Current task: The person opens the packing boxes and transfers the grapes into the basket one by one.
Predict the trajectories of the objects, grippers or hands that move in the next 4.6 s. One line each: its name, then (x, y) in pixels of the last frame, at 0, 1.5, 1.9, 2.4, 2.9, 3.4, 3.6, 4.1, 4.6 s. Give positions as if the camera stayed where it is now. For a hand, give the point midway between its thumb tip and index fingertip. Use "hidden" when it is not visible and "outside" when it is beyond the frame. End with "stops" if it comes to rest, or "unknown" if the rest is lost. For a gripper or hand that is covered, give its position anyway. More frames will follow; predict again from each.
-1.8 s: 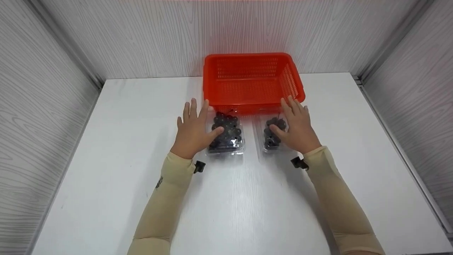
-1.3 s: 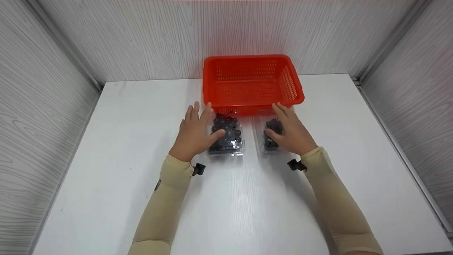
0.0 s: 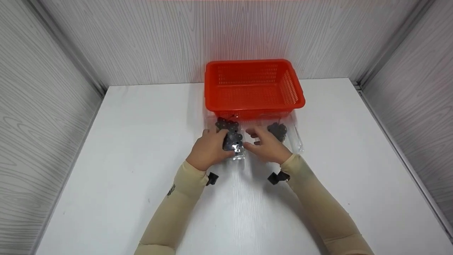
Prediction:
left hand: (228, 139) (230, 143) (230, 144) (232, 143) (234, 144) (237, 145) stops
right hand: (241, 135) (245, 145) (243, 146) (242, 149) stops

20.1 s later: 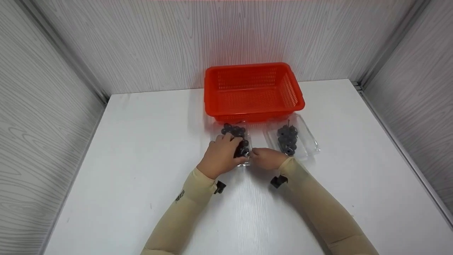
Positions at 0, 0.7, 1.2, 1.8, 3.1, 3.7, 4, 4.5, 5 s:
left hand: (241, 147) (241, 147) (242, 146) (242, 147) (248, 144) (249, 157) (250, 153) (249, 154) (249, 150)

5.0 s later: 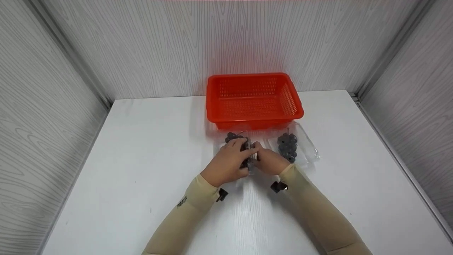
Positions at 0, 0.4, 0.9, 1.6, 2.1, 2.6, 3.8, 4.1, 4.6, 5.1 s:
clear plastic clamshell grape box: (235, 151) (236, 150) (234, 150) (230, 151) (227, 152) (225, 151) (225, 152) stops
left hand: (250, 155) (251, 154) (240, 143) (213, 134) (198, 135) (191, 141) (214, 141) (217, 145) (219, 155) (221, 157)
right hand: (248, 152) (248, 151) (247, 151) (248, 151) (248, 151) (248, 151) (248, 151) (249, 151) (248, 151) (249, 142)

